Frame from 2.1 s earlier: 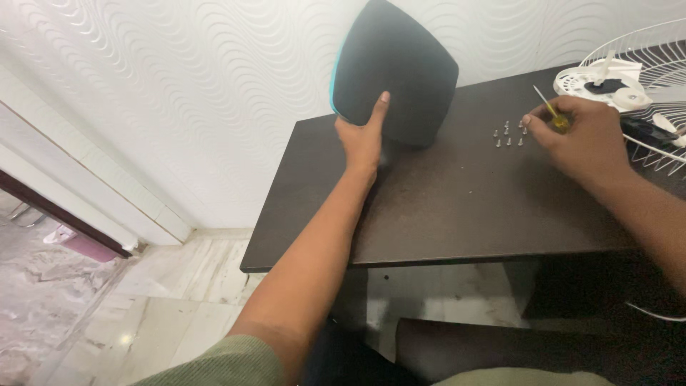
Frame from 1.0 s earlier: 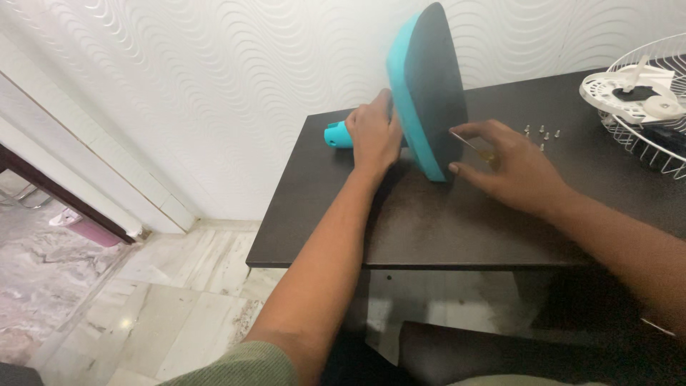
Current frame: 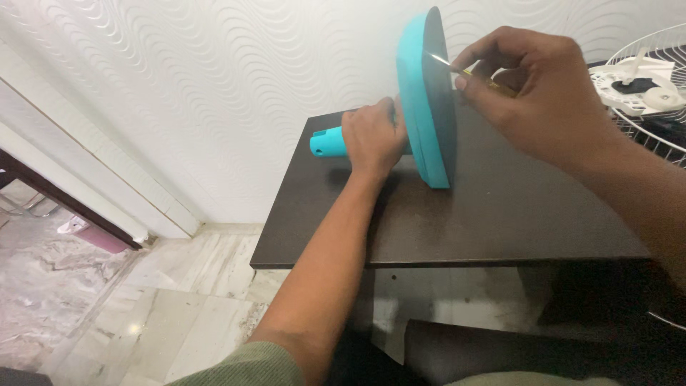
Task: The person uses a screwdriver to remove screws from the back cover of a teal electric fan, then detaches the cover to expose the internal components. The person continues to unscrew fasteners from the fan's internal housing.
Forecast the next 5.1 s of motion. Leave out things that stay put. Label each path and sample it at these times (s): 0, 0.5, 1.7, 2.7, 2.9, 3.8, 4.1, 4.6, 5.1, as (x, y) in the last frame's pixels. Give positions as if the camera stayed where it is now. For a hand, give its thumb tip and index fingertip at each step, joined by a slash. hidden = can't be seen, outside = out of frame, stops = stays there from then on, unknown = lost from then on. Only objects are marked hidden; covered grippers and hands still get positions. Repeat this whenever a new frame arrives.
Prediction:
teal fan base housing: (416, 107) (417, 105) (427, 104) (345, 86) (362, 88) (390, 106) (403, 100) (404, 97) (407, 94)
black base cover plate: (441, 96) (435, 94) (448, 93) (451, 131) (464, 153) (483, 152) (464, 175) stops
yellow-handled screwdriver: (474, 78) (478, 87) (464, 84) (501, 120) (471, 175) (455, 201) (473, 134) (463, 136) (460, 142)
left hand: (402, 100)/(393, 119) (393, 95)/(385, 119) (400, 98)/(389, 121) (351, 105)/(336, 116) (359, 107)/(344, 110) (380, 116)/(371, 104) (387, 111)/(380, 104) (383, 109)/(371, 94) (390, 131)/(387, 106)
right hand: (469, 80)/(467, 68) (459, 85)/(458, 66) (454, 103)/(444, 50) (483, 139)/(501, 132) (455, 184)/(465, 184) (442, 214)/(442, 210) (457, 149)/(459, 144) (451, 145)/(450, 128) (448, 158)/(447, 148)

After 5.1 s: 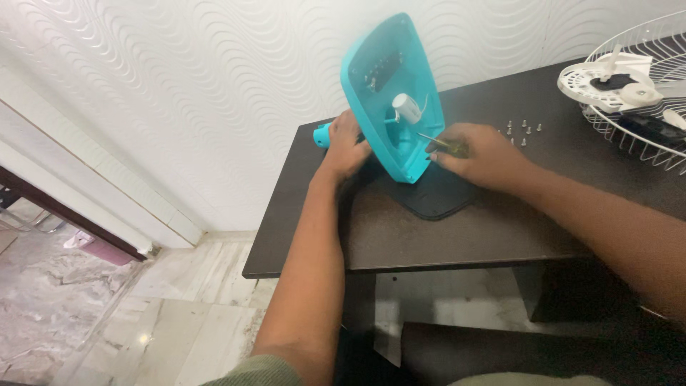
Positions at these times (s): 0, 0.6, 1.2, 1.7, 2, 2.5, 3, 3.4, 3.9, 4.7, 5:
teal fan base housing: (392, 100) (376, 102) (386, 107) (425, 68) (417, 82) (388, 85) (399, 93) stops
yellow-handled screwdriver: (446, 145) (456, 132) (463, 123) (497, 93) (488, 100) (467, 115) (472, 129) (473, 131) (471, 130) (466, 132) (463, 133)
small silver screw: hidden hidden (429, 139) (458, 103) (450, 114) (423, 111) (432, 122) stops
left hand: (378, 137)/(374, 112) (370, 127)/(365, 114) (383, 119)/(354, 98) (352, 124)/(323, 81) (372, 104)/(381, 99) (389, 122)/(374, 109) (394, 128)/(381, 119) stops
right hand: (434, 161)/(434, 151) (439, 140)/(447, 154) (443, 142)/(436, 137) (473, 109)/(470, 101) (468, 114)/(467, 109) (468, 120)/(471, 113) (459, 133)/(459, 126) (460, 132)/(461, 125) (460, 133)/(460, 126) (458, 138)/(455, 128) (456, 140)/(454, 128)

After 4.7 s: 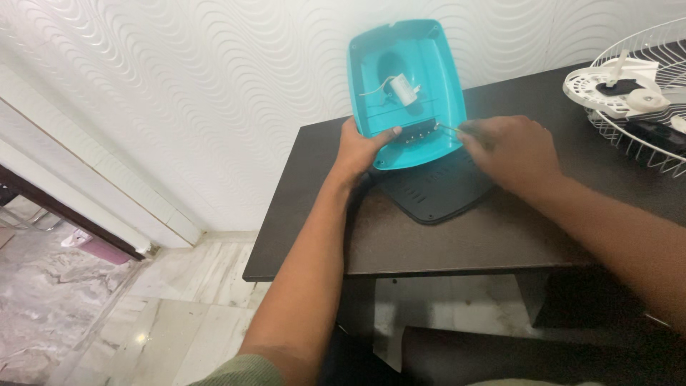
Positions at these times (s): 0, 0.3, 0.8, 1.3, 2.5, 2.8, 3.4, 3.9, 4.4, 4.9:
left hand: (397, 130)/(387, 117) (396, 130)/(387, 116) (395, 129)/(385, 115) (395, 130)/(385, 116) (394, 132)/(380, 120) (393, 131)/(380, 119) (394, 131)/(381, 118) (384, 125)/(383, 117) stops
right hand: (464, 139)/(460, 129) (461, 140)/(459, 128) (464, 139)/(459, 128) (460, 138)/(466, 133) (462, 134)/(470, 132) (462, 141)/(460, 133) (459, 141)/(461, 133) (461, 136)/(480, 135) (462, 141)/(466, 132) (462, 136)/(484, 143)

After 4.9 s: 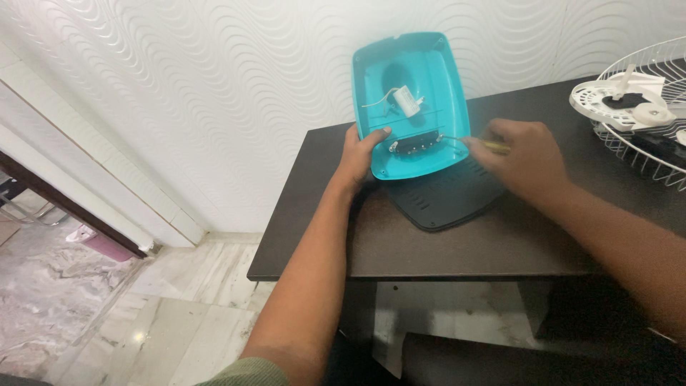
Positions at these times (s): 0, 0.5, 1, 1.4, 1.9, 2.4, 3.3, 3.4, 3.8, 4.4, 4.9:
right hand: (467, 144)/(489, 150) (468, 148)/(484, 142) (471, 150)/(469, 145) (468, 141)/(478, 140) (464, 146)/(475, 141) (468, 149)/(466, 142) (466, 146)/(478, 141) (468, 143)/(483, 145) (468, 147)/(476, 141) stops

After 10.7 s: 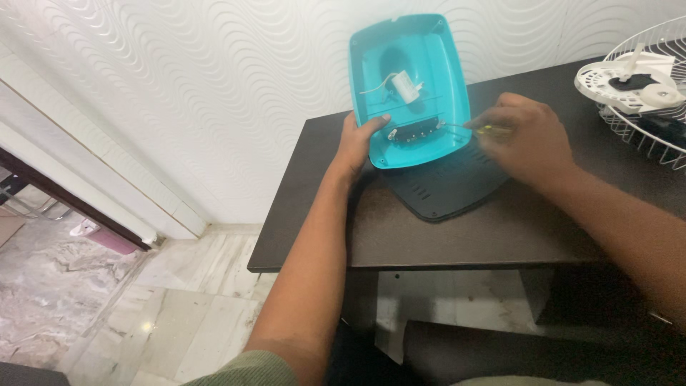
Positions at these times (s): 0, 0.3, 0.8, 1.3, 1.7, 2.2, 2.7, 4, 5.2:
teal fan base housing: (409, 91) (408, 92) (409, 95) (421, 95) (420, 95) (427, 96) (426, 93) (405, 88) (411, 89)
yellow-handled screwdriver: (480, 129) (480, 129) (479, 138) (478, 126) (474, 133) (603, 83) (600, 96) (525, 102) (451, 137)
small silver screw: (442, 123) (440, 124) (442, 127) (452, 131) (453, 131) (541, 96) (543, 110) hidden hidden
right hand: (477, 136)/(475, 128) (472, 134)/(477, 129) (475, 144)/(482, 134) (457, 142)/(471, 129) (456, 138)/(469, 136) (548, 95)/(543, 92) (561, 114)/(551, 108) (531, 111)/(531, 95) (442, 144)/(434, 133)

